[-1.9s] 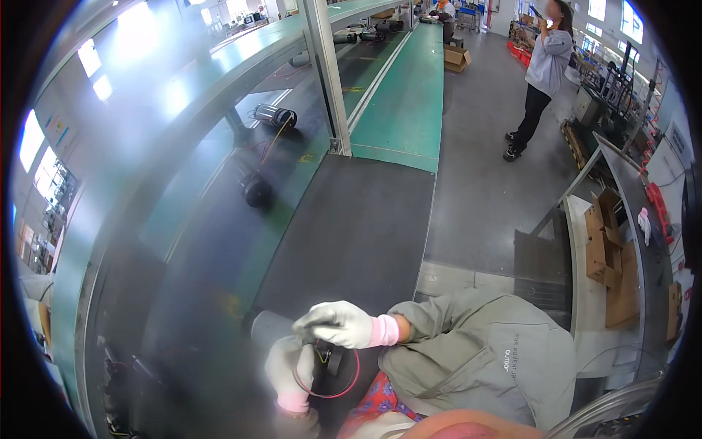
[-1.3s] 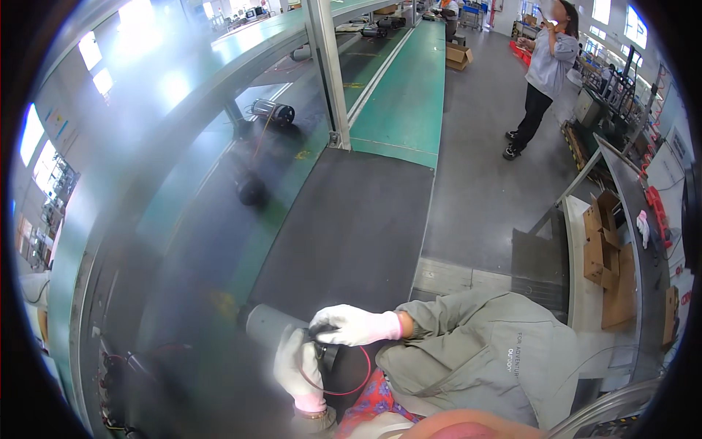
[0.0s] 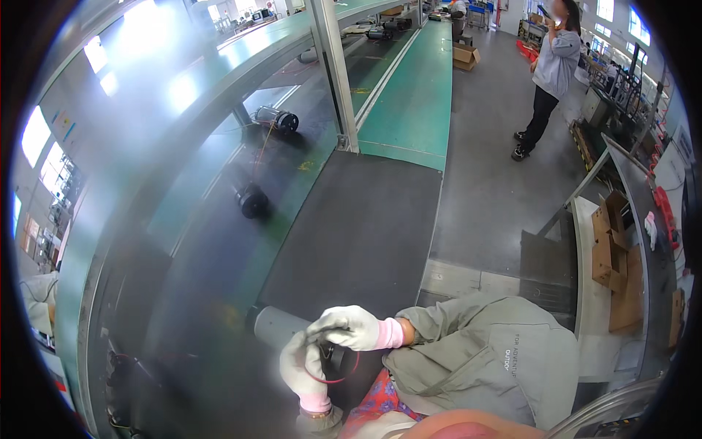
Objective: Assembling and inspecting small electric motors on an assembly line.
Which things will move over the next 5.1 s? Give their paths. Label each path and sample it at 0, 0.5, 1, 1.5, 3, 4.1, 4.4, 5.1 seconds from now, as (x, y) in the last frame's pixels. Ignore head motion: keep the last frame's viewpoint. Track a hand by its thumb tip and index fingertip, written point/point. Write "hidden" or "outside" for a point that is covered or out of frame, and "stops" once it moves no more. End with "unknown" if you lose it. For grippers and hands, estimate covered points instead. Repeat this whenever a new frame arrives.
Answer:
grey motor with black end caps and wires: (296, 335) (296, 334) (298, 334) (260, 325) (298, 336) (237, 323) (177, 324) (167, 337)
left hand: (311, 347)/(302, 336) (314, 347)/(300, 336) (312, 345)/(303, 332) (321, 351)/(313, 339) (319, 346)/(302, 329) (274, 337)/(244, 309) (189, 336)/(170, 325) outside
right hand: (325, 337)/(308, 331) (327, 341)/(318, 336) (314, 332)/(302, 332) (303, 388)/(291, 390) (316, 332)/(301, 331) (258, 325)/(241, 316) (207, 293)/(201, 301) (203, 422)/(203, 422)

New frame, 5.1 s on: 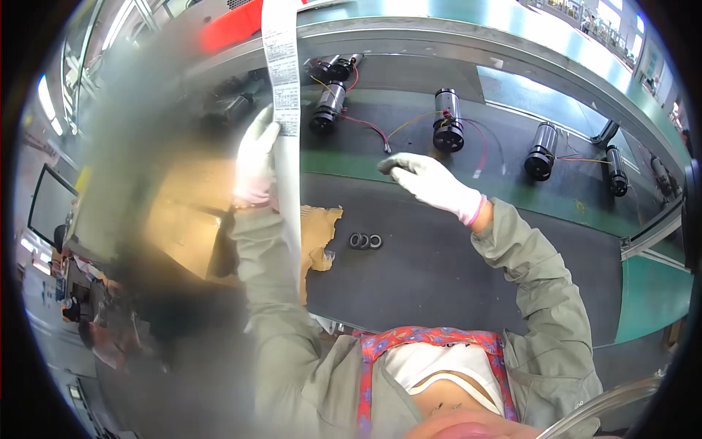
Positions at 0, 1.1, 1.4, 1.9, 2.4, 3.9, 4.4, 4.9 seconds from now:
grey motor with black end caps and wires: (542, 150) (541, 144) (535, 147) (521, 245) (526, 259) (527, 260) (535, 243) (541, 231)
white printed label: (286, 122) (389, 257) (432, 259) (489, 259) (516, 257) (531, 254) hidden hidden
small black ring: (355, 240) (355, 240) (355, 240) (355, 240) hidden (378, 247) (477, 215) (512, 248)
left hand: (274, 123)/(276, 107) (376, 265)/(388, 263) (415, 273)/(420, 265) (494, 245)/(502, 241) (527, 249)/(532, 240) (374, 254)/(384, 231) (477, 237)/(480, 190) (509, 274)/(522, 225)
right hand: (394, 176)/(383, 173) (522, 158)/(527, 151) (531, 162)/(533, 156) (510, 302)/(519, 288) (515, 314)/(526, 299) (601, 240)/(594, 236) (548, 253)/(547, 240) (532, 252)/(527, 242)

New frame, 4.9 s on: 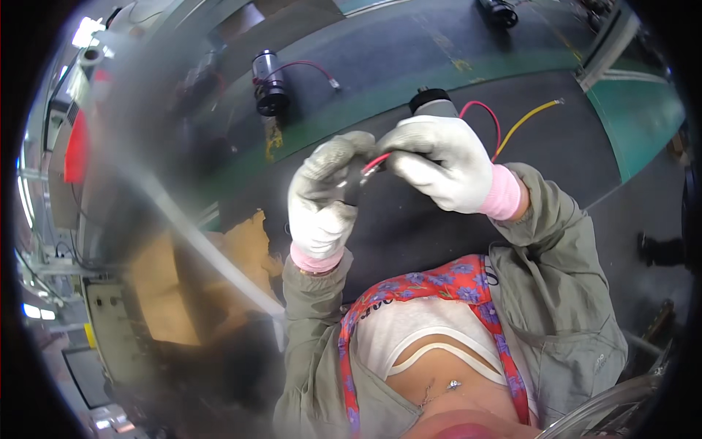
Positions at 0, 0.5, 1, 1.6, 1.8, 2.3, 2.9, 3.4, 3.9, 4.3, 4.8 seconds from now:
grey motor with black end caps and wires: (437, 115) (452, 148) (428, 150) (437, 143) (444, 142) (444, 141) (413, 160) (414, 158) (411, 155) stops
small black ring: (353, 182) hidden hidden hidden hidden hidden (441, 164) hidden hidden hidden hidden
left hand: (360, 218)/(347, 150) (265, 91)/(270, 61) (468, 178)/(501, 167) (487, 179)/(512, 158) (480, 180)/(509, 163) (498, 180)/(493, 169) (431, 163)/(435, 156) (433, 183)/(427, 164) (432, 188)/(430, 168) (437, 192)/(441, 175) (431, 184)/(444, 165)
right hand: (392, 167)/(376, 159) (456, 152)/(442, 141) unknown

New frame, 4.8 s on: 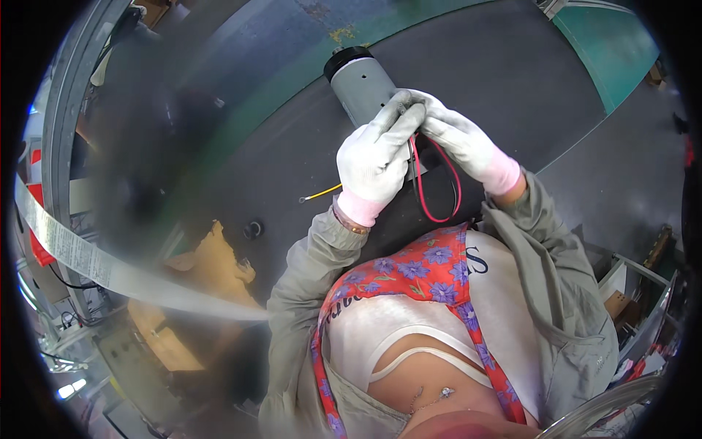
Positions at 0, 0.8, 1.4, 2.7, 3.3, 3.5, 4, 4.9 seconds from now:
grey motor with black end caps and wires: (373, 106) (370, 110) (386, 104) (382, 106) (383, 106) (384, 103) (386, 101) (235, 30)
left hand: (405, 138)/(416, 114) (430, 133)/(436, 112) (420, 132)/(415, 112) (400, 133)/(388, 109) (416, 144)/(407, 116) (411, 140)/(417, 113) (442, 169)/(455, 143) (106, 260)/(86, 261)
right hand: (427, 116)/(402, 104) (549, 125)/(525, 133) (431, 132)/(430, 118) (426, 137)/(419, 109) (425, 131)/(415, 109) (431, 125)/(406, 111) (434, 110)/(414, 82) (226, 71)/(217, 61)

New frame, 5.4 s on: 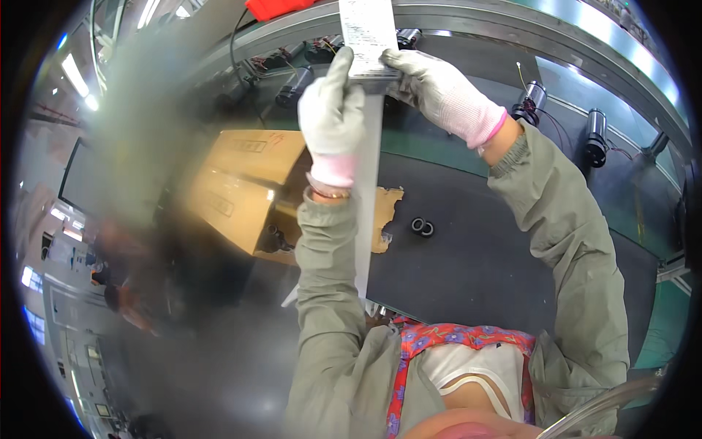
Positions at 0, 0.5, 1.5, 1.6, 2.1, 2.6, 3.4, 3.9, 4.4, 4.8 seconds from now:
grey motor with black end caps and wires: (596, 137) (596, 137) (558, 254) (554, 263) (556, 266) (558, 270) (551, 270) (559, 269) (587, 267) (596, 264)
long white strip of labels: (371, 93) (355, 89) stops
white printed label: (373, 66) (406, 159) (540, 255) (553, 259) (560, 266) (569, 274) (561, 264) (562, 264) (600, 264) (602, 269)
small black ring: (418, 225) (418, 225) hidden hidden hidden hidden hidden hidden (467, 225) (580, 282)
left hand: (352, 90)/(348, 56) (393, 184)/(412, 169) (539, 244)/(549, 239) (558, 247)/(566, 240) (568, 260)/(575, 250) (572, 266)/(591, 252) (424, 229)/(431, 205) (425, 235)/(435, 213) (484, 245)/(490, 215) (586, 312)/(603, 261)
right hand: (390, 52)/(376, 62) (459, 83)/(445, 80) (550, 311)/(556, 294) (540, 326)/(549, 309) (538, 327)/(553, 308) (541, 329)/(557, 310) (600, 305)/(595, 299) unknown

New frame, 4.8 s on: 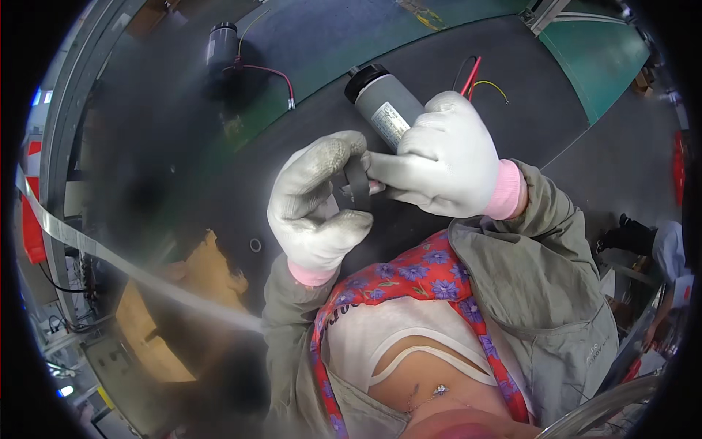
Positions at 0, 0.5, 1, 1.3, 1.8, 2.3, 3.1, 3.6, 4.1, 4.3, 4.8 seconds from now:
grey motor with black end caps and wires: (393, 113) (392, 72) (428, 126) (399, 140) (418, 178) (415, 181) (368, 149) (357, 151) (351, 147) (353, 144) (350, 153)
white printed label: (389, 123) (398, 124) (411, 126) (373, 139) hidden hidden hidden hidden hidden hidden hidden
small black ring: (356, 183) (347, 147) (428, 120) (467, 110) (406, 152) (398, 179) hidden hidden hidden hidden hidden
left hand: (379, 232)/(338, 146) (283, 160)/(272, 109) outside (310, 64)/(329, 15) (399, 150)/(421, 133) (376, 184)/(410, 157) (388, 167)/(382, 158) (396, 177)/(391, 156) (396, 171)/(390, 150) (401, 170)/(396, 150) (401, 171)/(418, 146)
right hand: (390, 188)/(368, 164) (393, 159)/(347, 121) (462, 76)/(439, 37) (484, 94)/(456, 82) unknown

